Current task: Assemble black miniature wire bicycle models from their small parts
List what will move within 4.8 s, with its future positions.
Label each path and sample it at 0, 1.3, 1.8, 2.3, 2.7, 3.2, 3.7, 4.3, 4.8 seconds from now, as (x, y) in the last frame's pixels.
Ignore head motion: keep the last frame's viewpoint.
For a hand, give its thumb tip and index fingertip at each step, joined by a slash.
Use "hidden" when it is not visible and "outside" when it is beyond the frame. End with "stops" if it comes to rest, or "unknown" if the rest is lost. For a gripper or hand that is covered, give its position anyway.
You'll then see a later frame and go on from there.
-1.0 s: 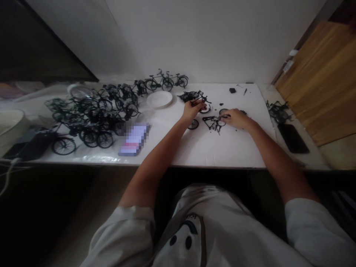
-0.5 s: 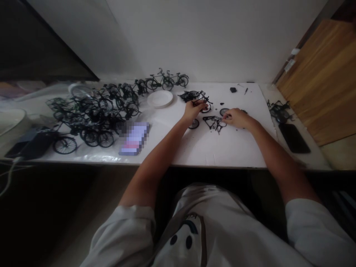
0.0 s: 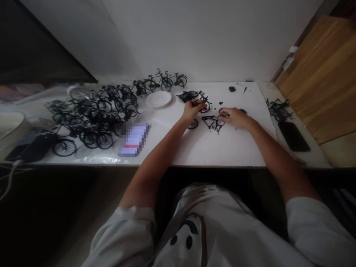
black miniature spoked wheel: (224, 112) (225, 114) (225, 109) (225, 100) (221, 104) (222, 103) (219, 106) (218, 106) (213, 103)
small thin screwdriver: (225, 116) hidden hidden (234, 98) (232, 100) (231, 100) (229, 104) (228, 104) (234, 104)
left hand: (206, 105)/(205, 104) (206, 105)/(205, 104) (206, 105)/(205, 104) (206, 103)/(205, 102) (212, 106)/(209, 105) (212, 105)/(208, 104) (214, 112)/(211, 108) (215, 110)/(213, 109) (211, 105)/(207, 106)
right hand: (219, 120)/(218, 118) (224, 119)/(224, 110) (223, 112)/(226, 113) (226, 96)/(228, 102) (222, 98)/(227, 104) (223, 98)/(227, 103) (220, 102)/(224, 106) (219, 103)/(224, 106) (225, 107)/(226, 108)

